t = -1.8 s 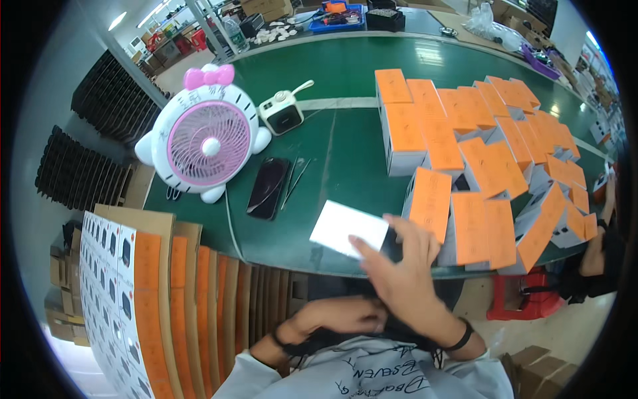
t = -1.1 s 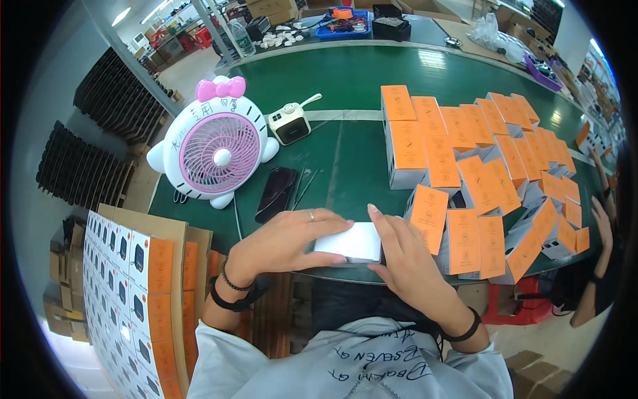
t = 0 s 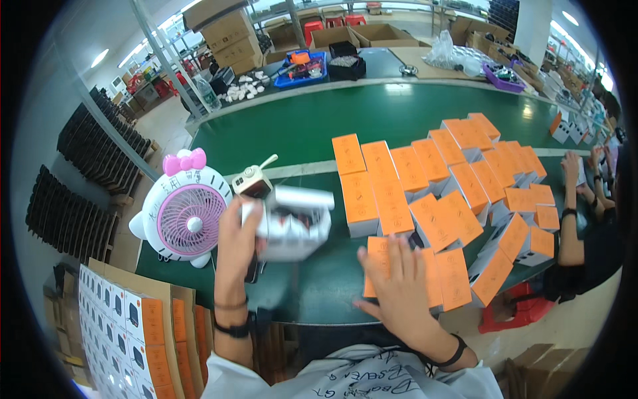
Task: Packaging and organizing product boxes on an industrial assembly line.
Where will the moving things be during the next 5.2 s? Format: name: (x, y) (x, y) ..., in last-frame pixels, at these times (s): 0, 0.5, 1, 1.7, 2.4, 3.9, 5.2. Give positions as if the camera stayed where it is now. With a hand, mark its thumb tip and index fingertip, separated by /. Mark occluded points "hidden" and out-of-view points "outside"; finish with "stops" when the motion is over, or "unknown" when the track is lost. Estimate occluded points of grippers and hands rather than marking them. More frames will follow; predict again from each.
orange and white product box: (294, 225) (326, 111) (458, 90) stops
orange and white product box: (348, 155) (348, 155) (313, 161) (289, 258) (294, 268) (294, 259) (356, 124)
orange and white product box: (359, 201) (359, 201) (359, 201) (359, 201) (359, 201) (344, 193) (320, 251)
left hand: (258, 205)/(260, 211) (310, 118)/(282, 123) (315, 154)/(298, 139) (300, 283)/(283, 260) (301, 286)/(293, 253) (260, 243)/(265, 238) (311, 280)/(284, 214)
right hand: (360, 303)/(364, 252) (352, 307)/(358, 280) (358, 309)/(365, 272) (317, 269)/(276, 215) (317, 280)/(277, 222) (328, 219)/(333, 185) (328, 215)/(335, 194)

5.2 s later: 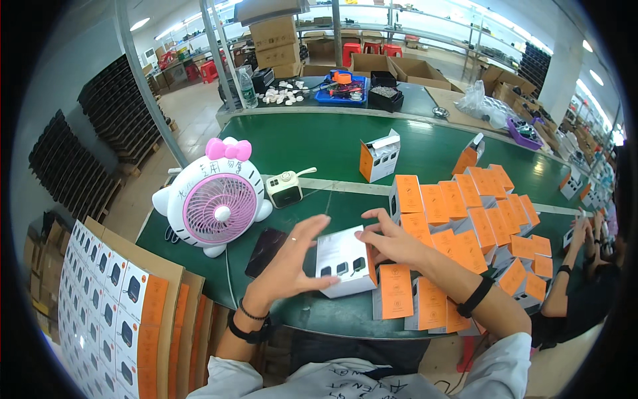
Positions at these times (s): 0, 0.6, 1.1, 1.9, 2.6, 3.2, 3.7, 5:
orange and white product box: (380, 158) (380, 158) (380, 158) (425, 159) (528, 171) stops
orange and white product box: (346, 261) (343, 245) (349, 241) (350, 251) (350, 252) (350, 257) (354, 262) (362, 145)
left hand: (340, 285)/(327, 220) (338, 229)/(324, 221) (347, 250)/(351, 223) (348, 271)/(348, 240) (350, 265)/(351, 236) (329, 270)/(339, 244) (336, 254)/(352, 235) (333, 133)/(328, 137)
right hand: (361, 230)/(368, 213) (338, 276)/(347, 213) (354, 259)/(359, 194) (402, 134)/(412, 134) (369, 271)/(360, 216) (368, 271)/(360, 220) (369, 273)/(360, 220) (367, 303)/(385, 260)

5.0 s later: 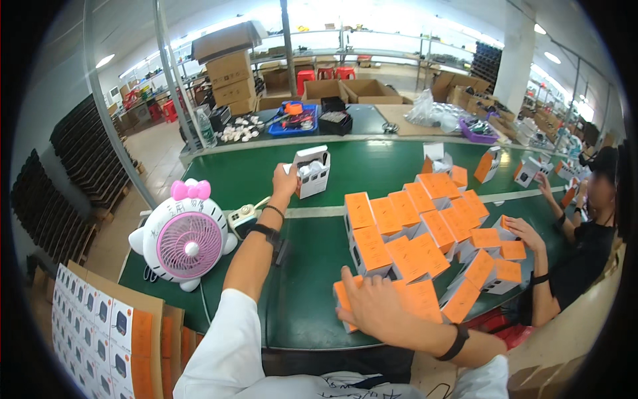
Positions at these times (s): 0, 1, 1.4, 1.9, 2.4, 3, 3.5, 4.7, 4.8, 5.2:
orange and white product box: (310, 173) (449, 160) stops
orange and white product box: (351, 299) (300, 305) (301, 304) (308, 306) (302, 299) (304, 315) (295, 308) (369, 153) stops
orange and white product box: (393, 302) (393, 302) (393, 302) (393, 302) (393, 302) (393, 302) (393, 302) (371, 324) (360, 327) (330, 312)
left hand: (282, 166)/(278, 169) (299, 322)/(292, 292) (285, 321)/(289, 292) (284, 324)/(297, 290) (280, 262)/(271, 251) (274, 318)/(258, 292) (258, 313)/(251, 292) (349, 343)/(359, 295) (345, 347)/(355, 297) (330, 334)/(335, 296)
right hand: (335, 317)/(344, 275) (319, 320)/(319, 291) (318, 320)/(316, 287) (321, 318)/(317, 286) (318, 321)/(323, 285) (338, 295)/(333, 280) (340, 298)/(331, 289) (362, 360)/(369, 341) (356, 359)/(373, 334) (334, 337)/(347, 303)

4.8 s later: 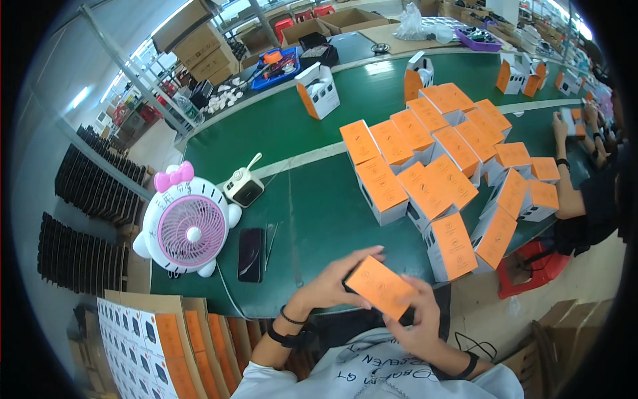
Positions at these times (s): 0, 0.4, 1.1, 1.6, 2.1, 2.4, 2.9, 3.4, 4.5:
orange and white product box: (380, 287) (342, 274) (348, 268) (344, 266) (399, 270) (320, 168) (401, 82) stops
orange and white product box: (451, 246) (451, 246) (451, 246) (451, 246) (451, 246) (451, 246) (452, 244) (392, 288) (358, 280)
left hand: (370, 307)/(375, 248) (351, 296)/(350, 252) (343, 276)/(341, 253) (295, 257)/(278, 239) (282, 266)/(281, 253) (268, 166)/(269, 167) (307, 123)/(298, 121) (372, 323)/(376, 259) (329, 294)/(313, 262)
right hand: (386, 318)/(400, 289) (362, 294)/(369, 254) (352, 291)/(372, 235) (336, 290)/(345, 256) (335, 291)/(355, 261) (367, 306)/(395, 275) (433, 277)/(460, 245) (407, 310)/(433, 252) (386, 276)/(390, 254)

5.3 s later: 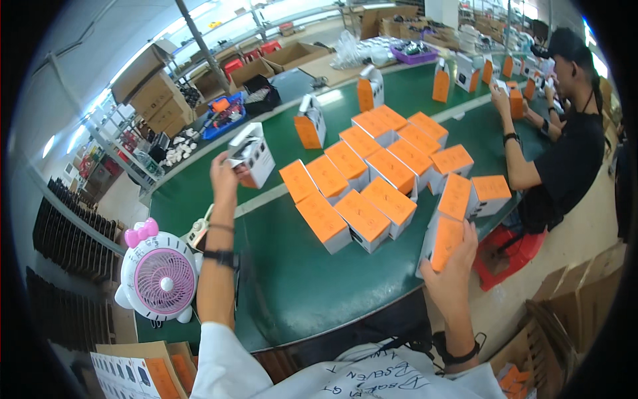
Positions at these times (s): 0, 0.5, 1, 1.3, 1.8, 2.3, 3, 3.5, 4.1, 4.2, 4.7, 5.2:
orange and white product box: (251, 157) (265, 150) stops
orange and white product box: (442, 245) (350, 277) (309, 301) (305, 288) (282, 273) (286, 288) (282, 296) (248, 195) (255, 152) stops
orange and white product box: (362, 220) (362, 220) (362, 220) (362, 220) (362, 220) (362, 220) (362, 220) (362, 220) (375, 265) (360, 276) (319, 296) (322, 292)
left hand: (229, 161)/(231, 152) (290, 265)/(287, 217) (288, 273)/(291, 260) (311, 304)/(300, 268) (299, 293)/(277, 262) (257, 270)/(259, 263) (259, 304)/(259, 295) (216, 191)/(221, 188) (261, 226)/(256, 211) (300, 287)/(287, 244) (324, 316)/(313, 276) (329, 297)/(312, 276)
right hand: (431, 260)/(467, 223) (376, 303)/(375, 262) (345, 320)/(342, 269) (335, 308)/(338, 269) (318, 302)/(322, 253) (306, 323)/(310, 265) (323, 294)/(316, 273) (357, 261)/(366, 230) (384, 294)/(402, 256) (373, 307)/(395, 261) (345, 311)/(340, 275) (344, 313)/(340, 276)

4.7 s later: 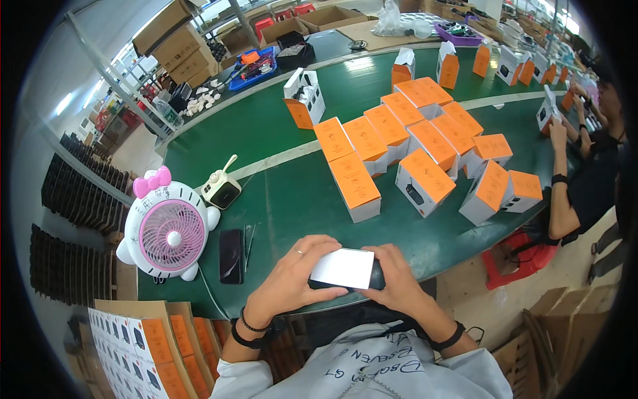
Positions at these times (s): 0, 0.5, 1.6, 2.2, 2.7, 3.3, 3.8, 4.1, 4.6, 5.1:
orange and white product box: (345, 270) (351, 265) (327, 269) (290, 266) (270, 179) (302, 102) stops
orange and white product box: (355, 187) (355, 187) (355, 187) (355, 187) (355, 187) (373, 242) (347, 256) (336, 254) (331, 268) (324, 270)
left hand: (343, 292)/(339, 247) (352, 272)/(337, 247) (304, 292)/(274, 262) (290, 280)/(263, 255) (232, 178)/(244, 181) (329, 233)/(308, 181) (339, 282)/(341, 238) (319, 222)/(317, 217) (329, 284)/(294, 251) (293, 268)/(300, 264)
right hand: (363, 288)/(365, 248) (362, 290)/(365, 249) (328, 322)/(332, 286) (330, 271)/(334, 242) (353, 210)/(382, 166) (385, 247)/(384, 218) (359, 278)/(364, 233) (347, 288)/(361, 223) (352, 276)/(369, 231) (368, 269)/(361, 247)

